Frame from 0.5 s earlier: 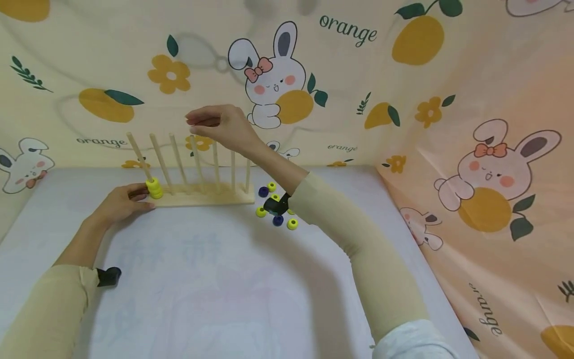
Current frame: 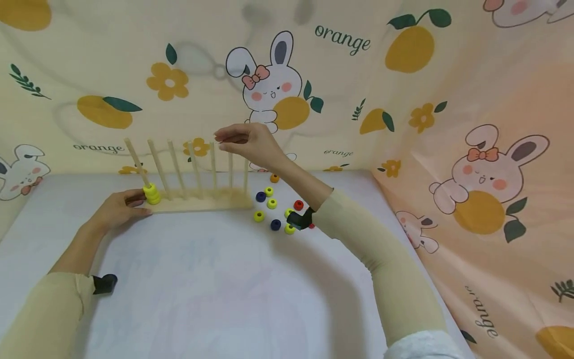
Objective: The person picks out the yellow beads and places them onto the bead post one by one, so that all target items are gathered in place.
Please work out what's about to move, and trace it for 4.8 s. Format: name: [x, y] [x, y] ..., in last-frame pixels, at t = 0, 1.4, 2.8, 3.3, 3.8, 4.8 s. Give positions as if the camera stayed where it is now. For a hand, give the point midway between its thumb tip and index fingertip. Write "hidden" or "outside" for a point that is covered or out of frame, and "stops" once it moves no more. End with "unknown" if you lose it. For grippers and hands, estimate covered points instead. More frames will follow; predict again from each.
yellow bead: [289, 213] [289, 213] [289, 213] [288, 215] [288, 214] [285, 191]
right hand: [224, 141] [292, 186] [298, 212] [294, 214] [292, 215] [290, 191]

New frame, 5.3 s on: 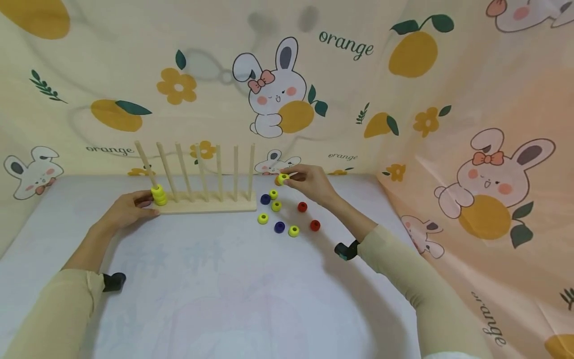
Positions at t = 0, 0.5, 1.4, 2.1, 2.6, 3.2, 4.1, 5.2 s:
yellow bead: [283, 178] [275, 162] [249, 141] [218, 133] [202, 129] [179, 131] [137, 134] [155, 184]
right hand: [288, 178] [279, 163] [254, 141] [222, 134] [206, 129] [182, 130] [141, 136] [144, 136]

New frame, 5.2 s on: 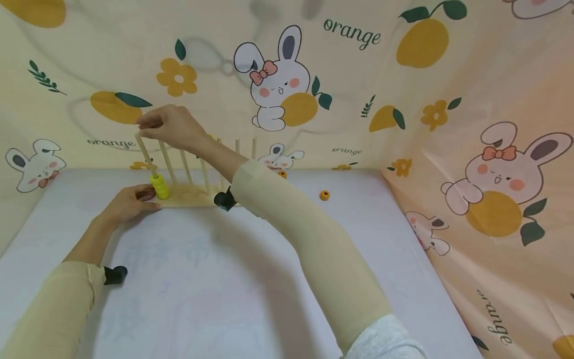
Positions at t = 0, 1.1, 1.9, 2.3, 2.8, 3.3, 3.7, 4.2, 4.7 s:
right hand: [145, 129] [201, 122] [229, 138] [251, 155] [282, 172] [293, 193] [296, 211] [300, 221] [297, 225]

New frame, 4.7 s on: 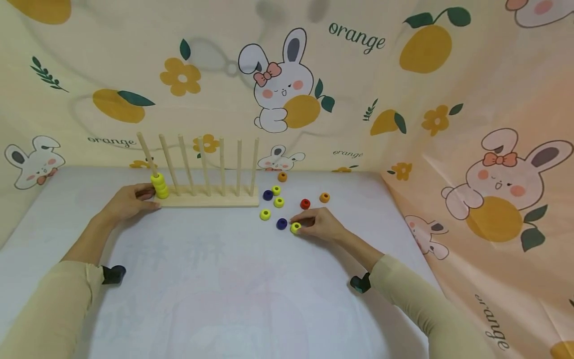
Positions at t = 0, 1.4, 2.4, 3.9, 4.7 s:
yellow bead: [295, 227] [291, 190] [268, 157] [195, 123] [156, 119]
right hand: [298, 227] [294, 191] [272, 158] [198, 124] [161, 120]

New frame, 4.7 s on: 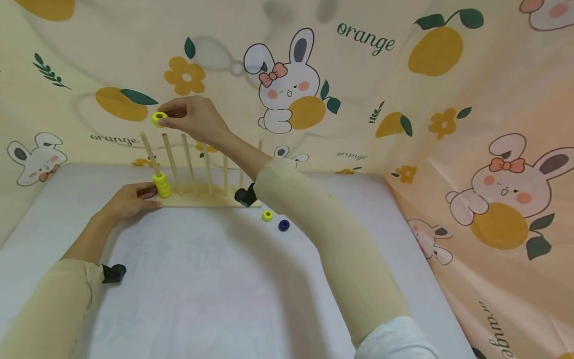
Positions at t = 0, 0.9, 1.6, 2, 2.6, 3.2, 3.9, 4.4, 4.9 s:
yellow bead: [159, 118] [140, 126] [157, 171] stops
right hand: [164, 119] [146, 126] [148, 127] [166, 118] [218, 124] [250, 132] [276, 152] [286, 171] [287, 182]

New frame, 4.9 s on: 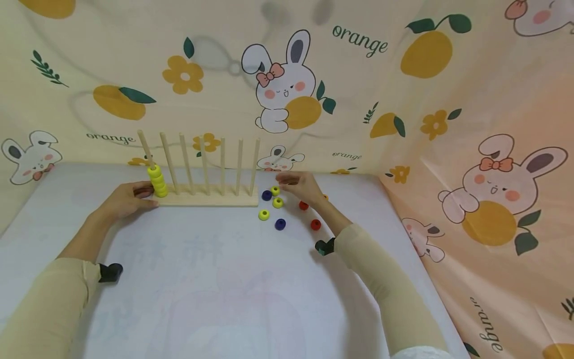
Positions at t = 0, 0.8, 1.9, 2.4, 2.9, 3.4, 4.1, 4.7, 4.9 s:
yellow bead: [275, 190] [275, 191] [279, 180] [276, 171] [272, 154] [267, 134] [240, 124] [210, 119] [198, 119]
right hand: [283, 182] [281, 189] [283, 180] [280, 171] [277, 155] [272, 135] [244, 124] [214, 120] [203, 120]

